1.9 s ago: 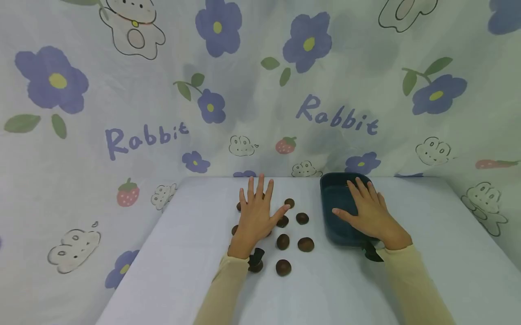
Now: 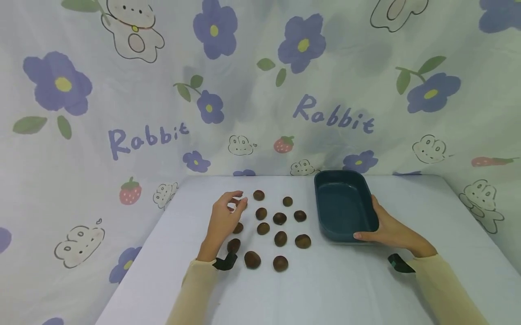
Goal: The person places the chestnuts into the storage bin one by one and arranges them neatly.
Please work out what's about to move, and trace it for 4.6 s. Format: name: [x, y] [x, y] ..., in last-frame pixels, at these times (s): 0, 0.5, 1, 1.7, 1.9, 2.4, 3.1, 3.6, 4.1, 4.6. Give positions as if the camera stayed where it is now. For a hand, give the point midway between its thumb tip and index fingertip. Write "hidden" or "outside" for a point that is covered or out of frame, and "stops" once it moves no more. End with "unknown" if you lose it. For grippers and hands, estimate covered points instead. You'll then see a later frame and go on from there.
brown chestnut: [234, 246] [234, 246] [234, 246] [235, 244] [235, 244] [235, 237] [253, 223] [270, 215] [296, 211] [321, 209]
left hand: [236, 196] [221, 210] [221, 231] [226, 247] [226, 248] [225, 242] [242, 227] [259, 219] [286, 213] [312, 211]

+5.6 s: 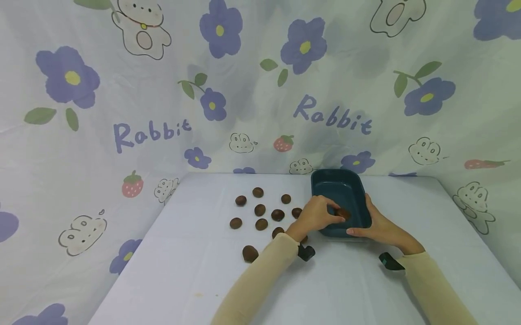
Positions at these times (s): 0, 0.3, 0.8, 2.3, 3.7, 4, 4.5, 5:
brown chestnut: [343, 214] [344, 218] [347, 222] stops
left hand: [335, 216] [337, 220] [341, 226] [304, 211] [223, 220] [224, 223] [225, 226] [228, 225]

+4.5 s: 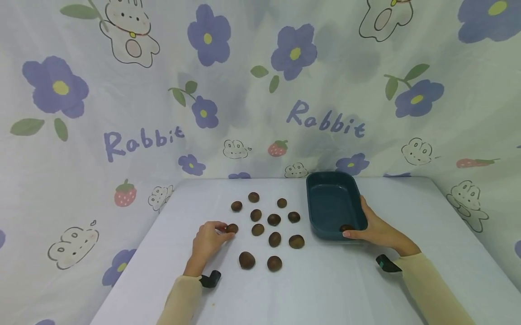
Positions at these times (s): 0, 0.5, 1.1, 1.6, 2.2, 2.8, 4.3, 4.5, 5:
brown chestnut: [232, 229] [232, 229] [232, 223] [245, 218] [273, 212] [303, 206] [327, 219] [328, 222] [327, 223]
left hand: [220, 233] [223, 231] [223, 226] [236, 222] [264, 215] [296, 209] [320, 221] stops

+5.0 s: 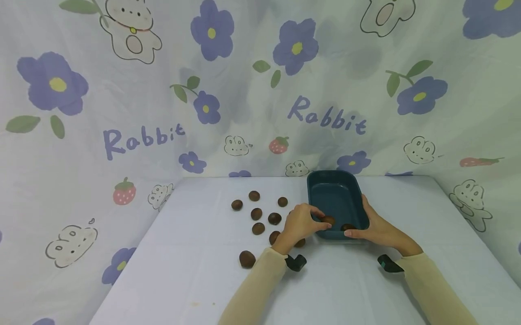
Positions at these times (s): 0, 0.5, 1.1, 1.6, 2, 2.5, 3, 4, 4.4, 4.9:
left hand: [320, 223] [322, 226] [323, 229] [323, 230] [324, 224] [292, 209] [247, 216] [239, 261] stops

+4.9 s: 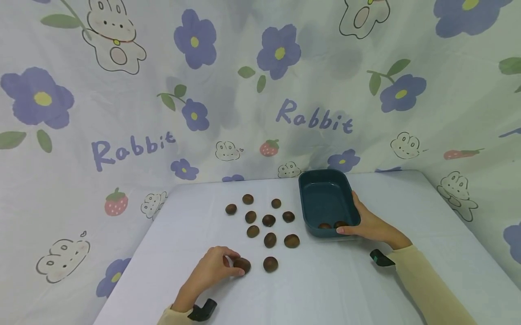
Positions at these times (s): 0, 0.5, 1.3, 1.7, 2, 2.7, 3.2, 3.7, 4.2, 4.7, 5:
brown chestnut: [242, 265] [241, 266] [253, 241] [266, 229] [276, 221] [302, 205] [319, 199] [329, 206] [333, 211] [336, 216] [336, 217]
left hand: [234, 269] [232, 269] [243, 245] [256, 233] [266, 223] [293, 207] [311, 201] [322, 208] [326, 213] [328, 218] [330, 218]

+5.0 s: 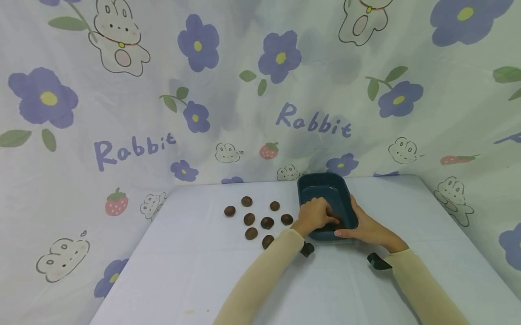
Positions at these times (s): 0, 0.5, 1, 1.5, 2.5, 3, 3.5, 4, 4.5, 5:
brown chestnut: [251, 233] [251, 233] [251, 233] [251, 233] [252, 233] [253, 232] [252, 227] [257, 222] [267, 215] [281, 210]
left hand: [328, 221] [323, 211] [274, 206] [241, 218] [242, 235] [244, 236] [242, 230] [247, 224] [258, 217] [272, 211]

